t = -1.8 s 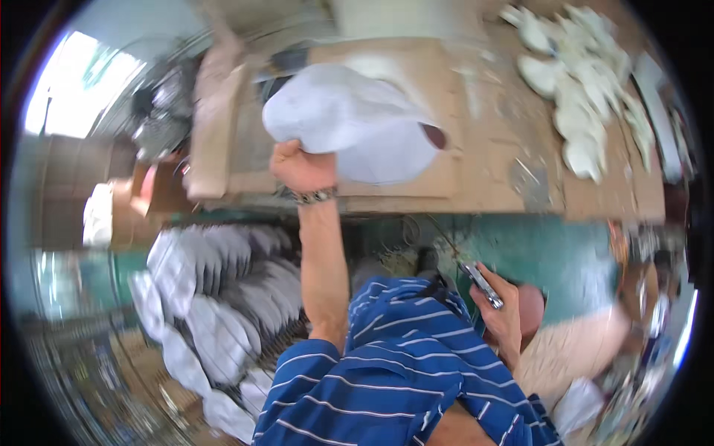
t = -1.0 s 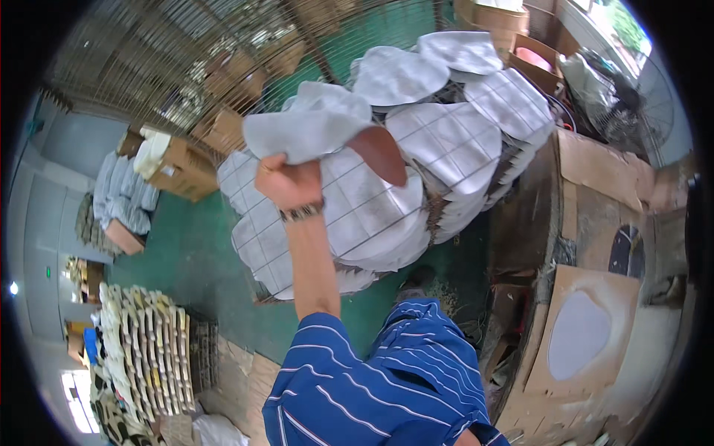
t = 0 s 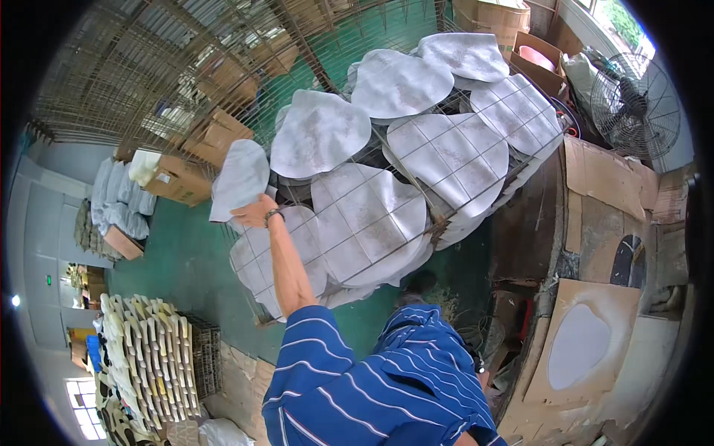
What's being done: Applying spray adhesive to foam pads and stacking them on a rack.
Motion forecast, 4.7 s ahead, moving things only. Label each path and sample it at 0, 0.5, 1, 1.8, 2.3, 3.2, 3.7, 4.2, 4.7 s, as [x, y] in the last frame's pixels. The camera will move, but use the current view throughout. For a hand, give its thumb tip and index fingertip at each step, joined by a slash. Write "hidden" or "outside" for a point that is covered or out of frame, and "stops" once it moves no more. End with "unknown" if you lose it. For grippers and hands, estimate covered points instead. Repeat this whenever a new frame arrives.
metal spray gun: [479, 362] [476, 373] [482, 362] [491, 342] [488, 372] [526, 442] [541, 430] [525, 445] [553, 420]
white saddle-shaped pad: [240, 181] [247, 190] [251, 181] [246, 184] [269, 181] hidden hidden hidden hidden
left hand: [256, 197]/[227, 215] [334, 175]/[295, 172] [229, 210]/[234, 216] [217, 214]/[205, 207] [350, 193]/[347, 178] [451, 274]/[453, 272] [459, 262]/[460, 260] [458, 263]/[459, 261] [464, 266]/[463, 264]
right hand: [470, 367]/[473, 367] [471, 379]/[474, 377] [474, 359]/[476, 358] [487, 350]/[488, 351] [478, 376]/[486, 369] [519, 440]/[537, 443] [536, 427]/[553, 430] [519, 442]/[535, 443] [545, 418]/[567, 417]

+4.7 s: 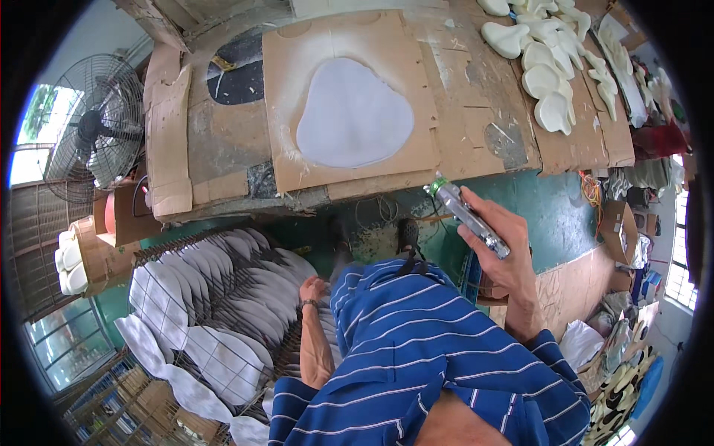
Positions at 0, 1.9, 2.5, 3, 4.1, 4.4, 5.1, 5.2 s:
metal spray gun: [470, 219] [507, 266] [518, 279] [501, 277] [445, 233] [406, 242] [366, 268] [368, 270]
white saddle-shaped pad: [353, 115] [353, 115] [353, 115] [350, 115] [197, 392] outside outside outside
left hand: [317, 277]/[316, 274] [312, 249]/[309, 242] [314, 159]/[302, 154] [307, 155]/[306, 154] [232, 348]/[194, 315] outside [374, 436]/[370, 431] [371, 435]/[366, 427]
right hand: [466, 233]/[465, 189] [502, 281]/[512, 244] [506, 292]/[518, 256] [495, 289]/[505, 249] [448, 246]/[437, 223] [412, 253]/[398, 243] [382, 275]/[357, 267] [385, 276]/[361, 267]

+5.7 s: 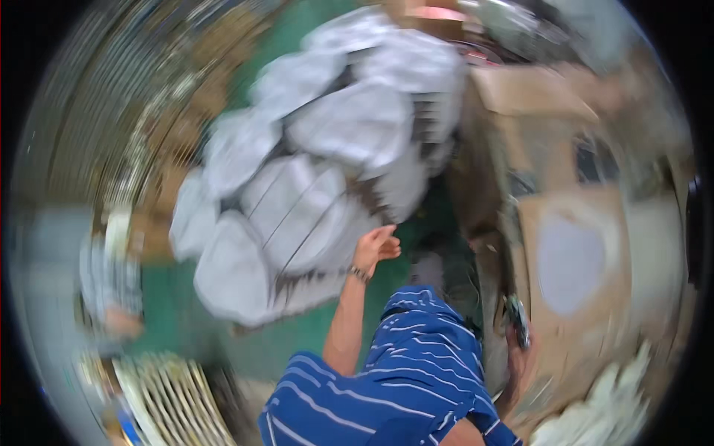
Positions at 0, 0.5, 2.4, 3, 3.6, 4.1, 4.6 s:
metal spray gun: [519, 321] [549, 359] [551, 361] [546, 369] [533, 394] [521, 392] [513, 383]
white saddle-shaped pad: [570, 264] [570, 264] [570, 264] [570, 264] [570, 264] [570, 264] [569, 242]
left hand: [385, 228]/[392, 231] [411, 225]/[405, 226] [410, 224]/[408, 228] [432, 221]/[429, 221] [434, 225]/[432, 226] [522, 228]/[523, 221] [541, 231]/[540, 230]
right hand: [509, 329]/[519, 311] [537, 353]/[562, 352] [544, 358]/[566, 355] [534, 370]/[562, 361] [521, 388]/[545, 384] [511, 387]/[530, 386] [506, 378]/[515, 378]

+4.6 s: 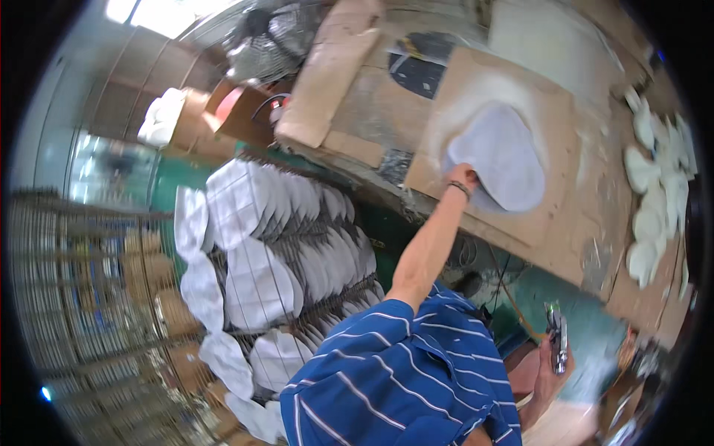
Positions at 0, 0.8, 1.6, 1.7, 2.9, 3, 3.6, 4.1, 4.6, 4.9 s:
metal spray gun: [557, 337] [515, 258] [494, 274] [494, 274] [543, 329] [554, 310] [562, 325] [555, 291] [563, 321] [557, 331]
white saddle-shaped pad: [499, 154] [179, 385] [279, 371] [281, 368] [266, 341] stops
left hand: [472, 165]/[472, 165] [209, 337]/[190, 312] [275, 367]/[261, 371] [268, 355]/[256, 357] [374, 257]/[376, 248] [374, 264]/[374, 255] [373, 279]/[376, 274] [379, 265]/[381, 261] [380, 269]/[382, 267] [384, 261]/[385, 256]
right hand: [545, 343]/[556, 328] [514, 276]/[508, 250] [493, 286]/[486, 268] [494, 286]/[486, 266] [533, 333]/[554, 304] [542, 321]/[565, 292] [550, 333]/[570, 309] [542, 296]/[565, 272] [552, 326]/[575, 303] [544, 338]/[569, 309]

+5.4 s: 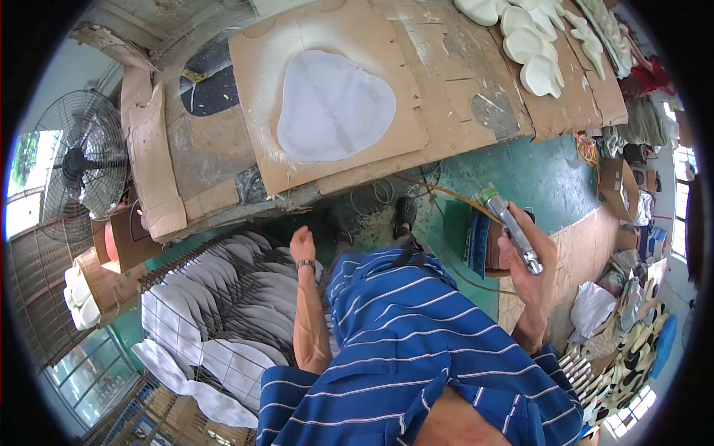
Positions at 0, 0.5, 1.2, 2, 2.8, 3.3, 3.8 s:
metal spray gun: [512, 230] [504, 250] [486, 262] [447, 253] [430, 263] [335, 223] [292, 235]
white saddle-shaped pad: [334, 107] [334, 107] [330, 109] [303, 102] [246, 129] [161, 296] [200, 415]
left hand: [307, 233]/[303, 228] [292, 156]/[282, 150] [286, 159]/[276, 153] [246, 143]/[251, 138] [201, 169]/[203, 155] [165, 307]/[147, 289] [226, 417]/[212, 416]
right hand: [496, 248]/[504, 211] [495, 272]/[500, 234] [481, 275]/[485, 233] [455, 287]/[462, 231] [418, 273]/[424, 243] [344, 237]/[340, 223] [301, 244]/[284, 234]

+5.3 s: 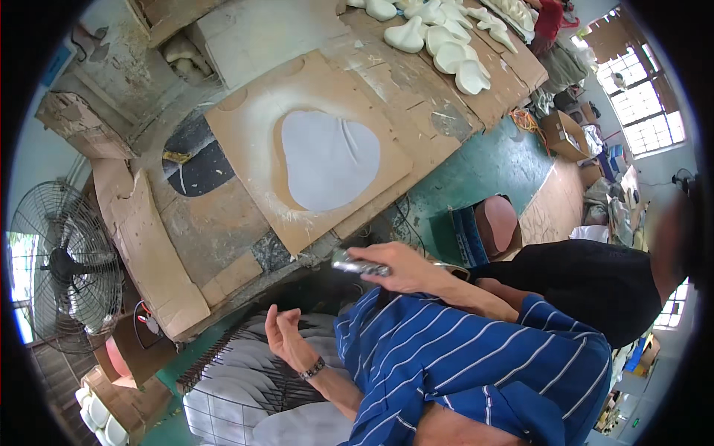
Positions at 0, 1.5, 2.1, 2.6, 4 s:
metal spray gun: [360, 264] [494, 182] [463, 174] [488, 179] [491, 213]
left hand: [278, 319]/[272, 307] [342, 308]/[339, 308] [338, 301]/[336, 300] [337, 297]/[336, 297] [342, 288]/[339, 287]
right hand: [365, 279]/[351, 251] [495, 195]/[484, 168] [462, 185]/[455, 155] [488, 187]/[481, 160] [494, 227]/[482, 198]

